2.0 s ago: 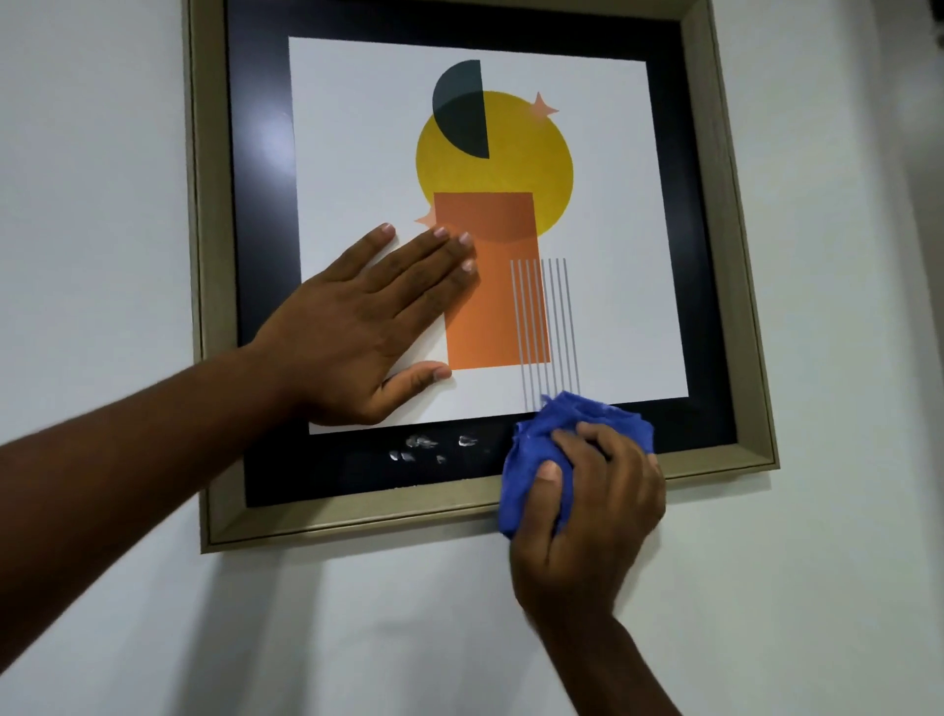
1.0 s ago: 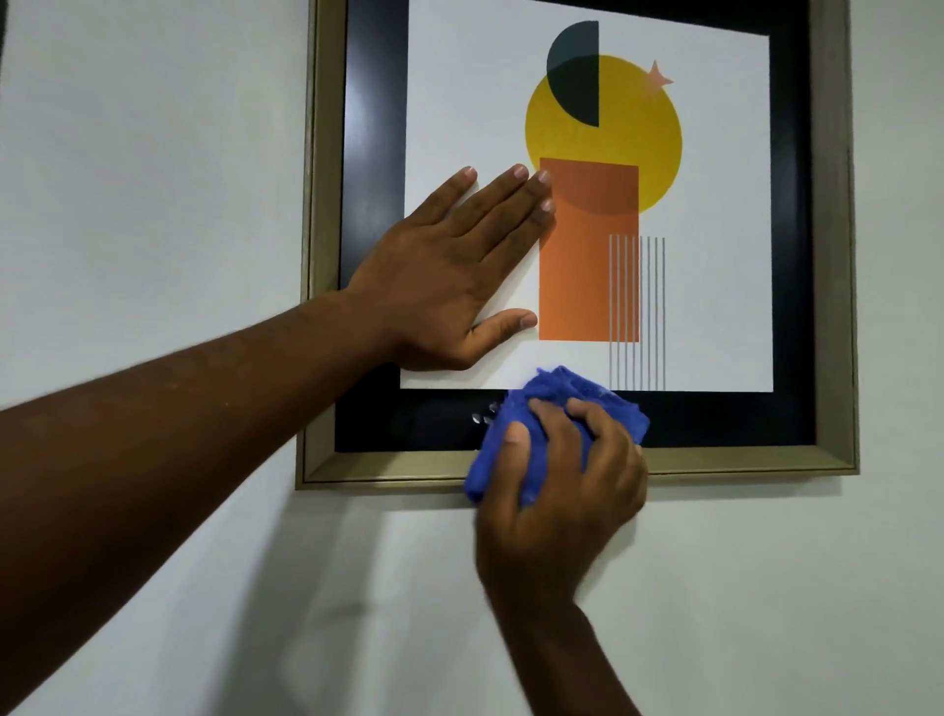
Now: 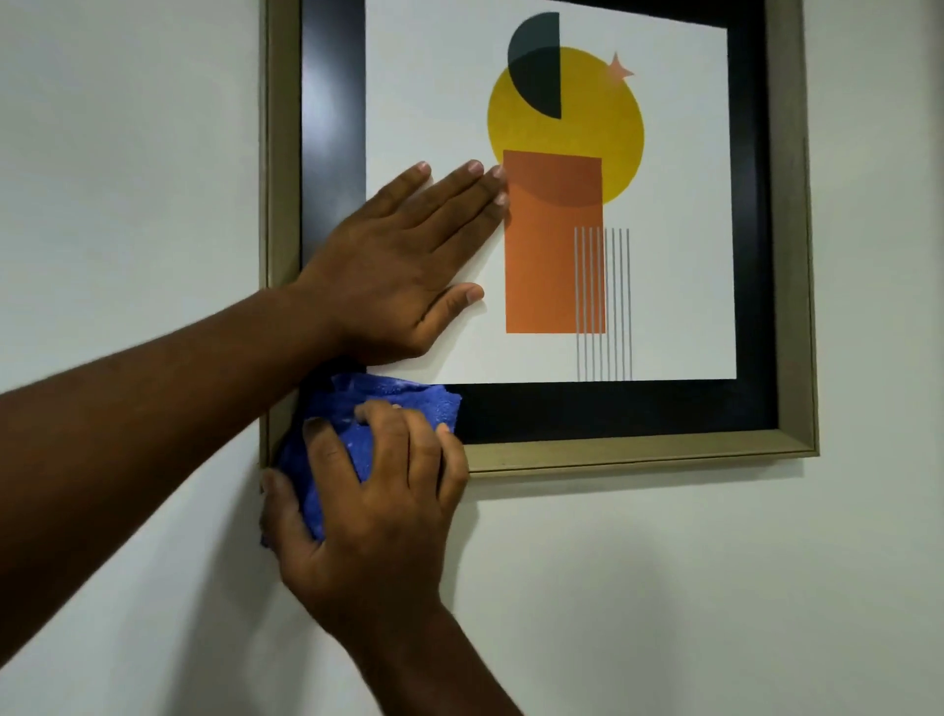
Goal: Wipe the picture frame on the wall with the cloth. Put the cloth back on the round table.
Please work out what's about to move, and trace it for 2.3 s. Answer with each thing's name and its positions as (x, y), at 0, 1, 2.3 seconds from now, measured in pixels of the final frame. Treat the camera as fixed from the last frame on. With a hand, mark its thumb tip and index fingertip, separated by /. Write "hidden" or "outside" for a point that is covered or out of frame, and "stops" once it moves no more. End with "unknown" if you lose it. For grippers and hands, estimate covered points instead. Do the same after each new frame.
blue cloth: (366, 446) (669, 481) outside
left hand: (477, 280)/(496, 187) (633, 526)/(632, 506) outside
right hand: (282, 469)/(322, 425) (668, 473)/(665, 432) outside

